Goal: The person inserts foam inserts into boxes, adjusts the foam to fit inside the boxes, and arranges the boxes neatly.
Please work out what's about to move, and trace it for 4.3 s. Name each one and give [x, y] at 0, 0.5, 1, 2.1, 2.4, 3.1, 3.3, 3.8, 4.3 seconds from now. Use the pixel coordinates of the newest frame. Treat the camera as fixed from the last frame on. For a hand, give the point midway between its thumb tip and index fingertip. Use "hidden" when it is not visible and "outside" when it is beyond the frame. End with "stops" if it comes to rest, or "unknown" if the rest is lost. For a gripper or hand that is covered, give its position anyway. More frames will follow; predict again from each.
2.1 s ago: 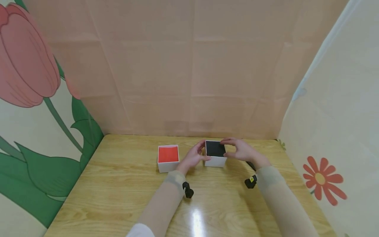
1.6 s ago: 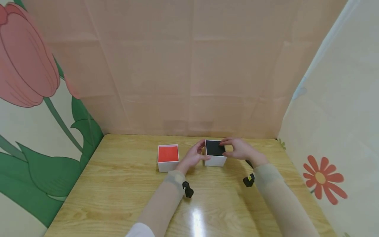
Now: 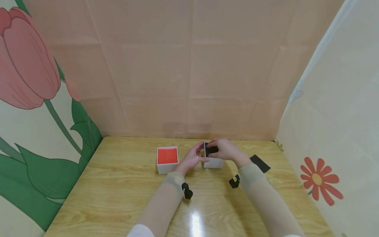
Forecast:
right hand: [215, 152] [224, 151] [223, 153] [214, 153] [216, 152] [222, 154] stops

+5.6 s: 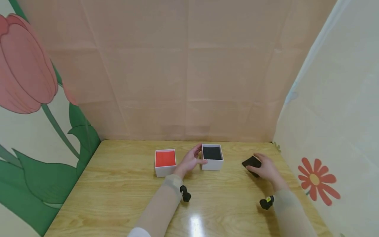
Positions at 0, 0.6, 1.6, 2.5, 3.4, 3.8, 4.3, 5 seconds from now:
black foam insert: [252, 164] [253, 164] [253, 165] [245, 159] [231, 151] [222, 149] [215, 150] [212, 151]
right hand: [257, 160] [261, 165] [262, 166] [252, 160] [237, 152] [228, 150] [221, 150] [219, 151]

